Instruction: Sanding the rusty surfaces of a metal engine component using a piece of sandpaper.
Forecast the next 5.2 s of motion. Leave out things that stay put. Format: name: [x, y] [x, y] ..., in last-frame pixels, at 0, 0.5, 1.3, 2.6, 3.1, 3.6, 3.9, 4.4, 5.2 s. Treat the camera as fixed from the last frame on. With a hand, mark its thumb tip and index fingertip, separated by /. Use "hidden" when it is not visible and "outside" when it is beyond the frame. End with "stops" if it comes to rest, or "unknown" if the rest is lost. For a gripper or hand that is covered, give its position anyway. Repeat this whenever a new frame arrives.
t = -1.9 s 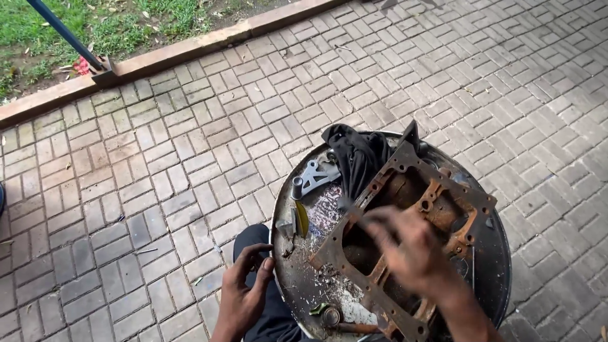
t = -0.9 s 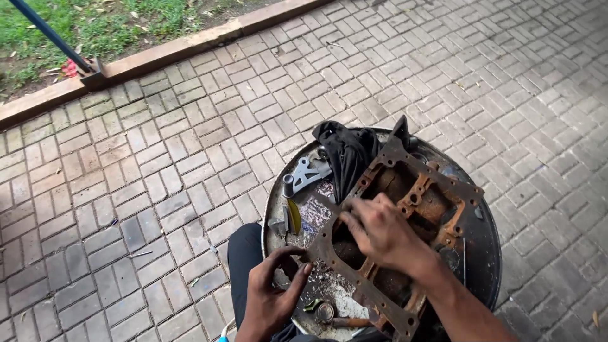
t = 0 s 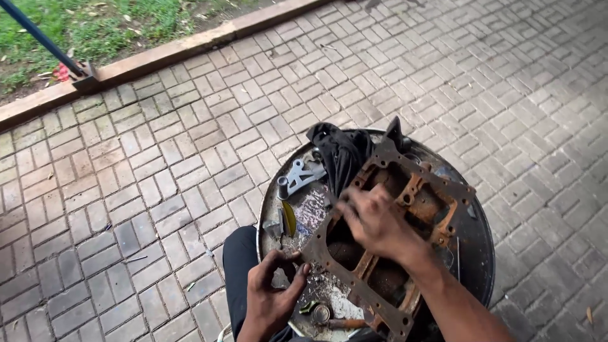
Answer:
flat grey sanding strip: [338, 201] [334, 243] [362, 215] [378, 153] [378, 156] [382, 159] [382, 157] [382, 153] [375, 157]
left hand: [309, 268]/[296, 268] [306, 266]/[298, 265] [259, 279]/[265, 285] [372, 136]/[368, 141] [371, 140]/[365, 147] [373, 143]/[365, 153] [374, 145]/[368, 154] [374, 146]/[369, 151] [366, 144]/[359, 153]
right hand: [341, 212]/[339, 206] [341, 253]/[339, 247] [365, 241]/[363, 243] [389, 165]/[384, 161] [392, 163]/[387, 160] [392, 166]/[388, 164] [394, 167]/[389, 165] [396, 166]/[390, 162] [388, 163]/[383, 162]

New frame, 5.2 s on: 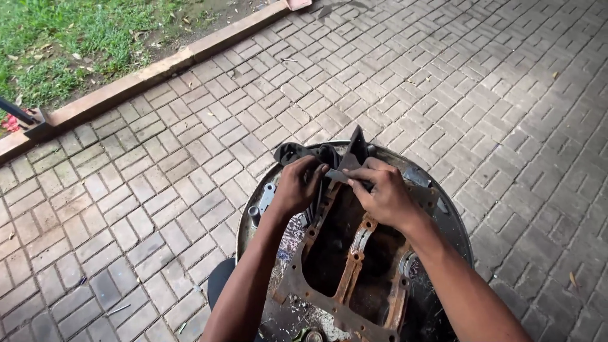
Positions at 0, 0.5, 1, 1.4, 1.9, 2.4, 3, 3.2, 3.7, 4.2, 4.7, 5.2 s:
left hand: [328, 166]/[323, 175] [327, 166]/[324, 175] [328, 171]/[326, 178] [330, 171]/[324, 179] [329, 174]/[324, 186] [328, 170]/[325, 182] [328, 172]/[326, 183] [327, 173]/[325, 184] [330, 172]/[325, 178] [329, 170]/[325, 177] [334, 175]/[327, 182] [341, 170]/[329, 179]

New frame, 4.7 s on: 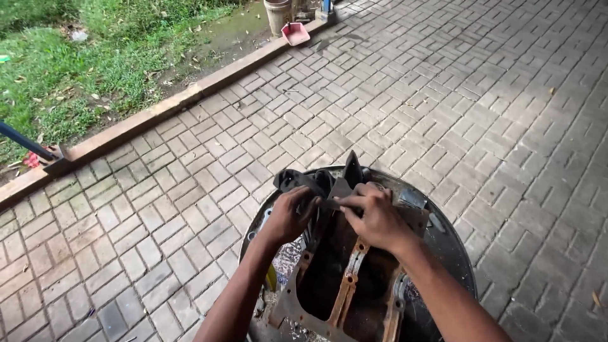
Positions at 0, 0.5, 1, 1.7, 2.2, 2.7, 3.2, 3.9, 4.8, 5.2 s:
flat grey sanding strip: [331, 203] [331, 202] [330, 199] [335, 203] [338, 196] [343, 176] [342, 172] [345, 166] [428, 214] [414, 269]
left hand: [322, 200]/[316, 207] [326, 196]/[316, 204] [327, 195]/[317, 207] [326, 198]/[317, 209] [333, 196]/[326, 203] [334, 183]/[331, 185] [333, 176]/[329, 178] [334, 174]/[330, 177] [314, 288]/[300, 251] [306, 280]/[292, 249]
right hand: [344, 210]/[342, 209] [343, 201]/[338, 201] [343, 199]/[338, 200] [343, 202]/[340, 203] [346, 200]/[343, 199] [353, 187]/[349, 185] [355, 180]/[350, 176] [355, 174]/[351, 171] [425, 226]/[417, 211] [430, 266]/[411, 253]

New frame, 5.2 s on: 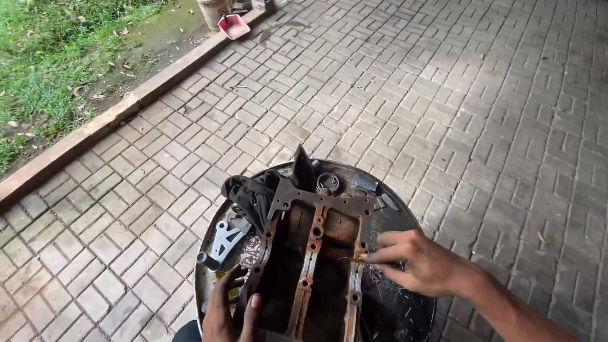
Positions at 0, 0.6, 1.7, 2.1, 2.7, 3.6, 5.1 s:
flat grey sanding strip: [365, 260] [353, 284] [244, 334] outside outside outside outside
left hand: [256, 299]/[239, 268] [238, 326]/[221, 295] outside outside/[244, 335] outside [245, 333]/[261, 327] outside
right hand: [379, 254]/[360, 245] [381, 292]/[361, 282] [258, 338]/[259, 336] outside/[249, 331] outside outside outside

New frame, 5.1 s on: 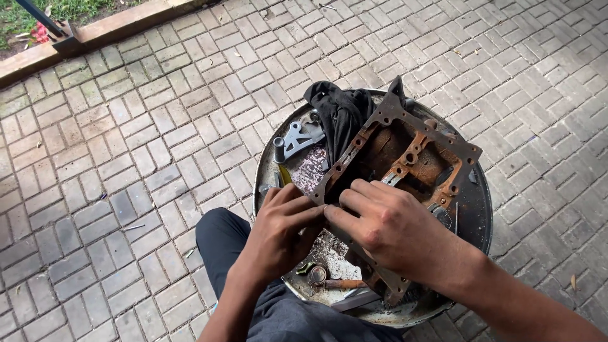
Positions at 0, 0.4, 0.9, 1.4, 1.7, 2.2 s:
flat grey sanding strip: [326, 219] [365, 232] [375, 241] [393, 218] [389, 212] [390, 210]
left hand: [324, 219]/[328, 220] [338, 228]/[349, 221] [364, 233]/[358, 235] [364, 200]/[366, 188] [315, 161]/[312, 149] [314, 158]/[306, 151]
right hand: [343, 214]/[326, 210] [347, 229]/[345, 224] [385, 251]/[382, 233] [401, 231]/[391, 206] [391, 217]/[388, 205] [390, 218]/[392, 218]

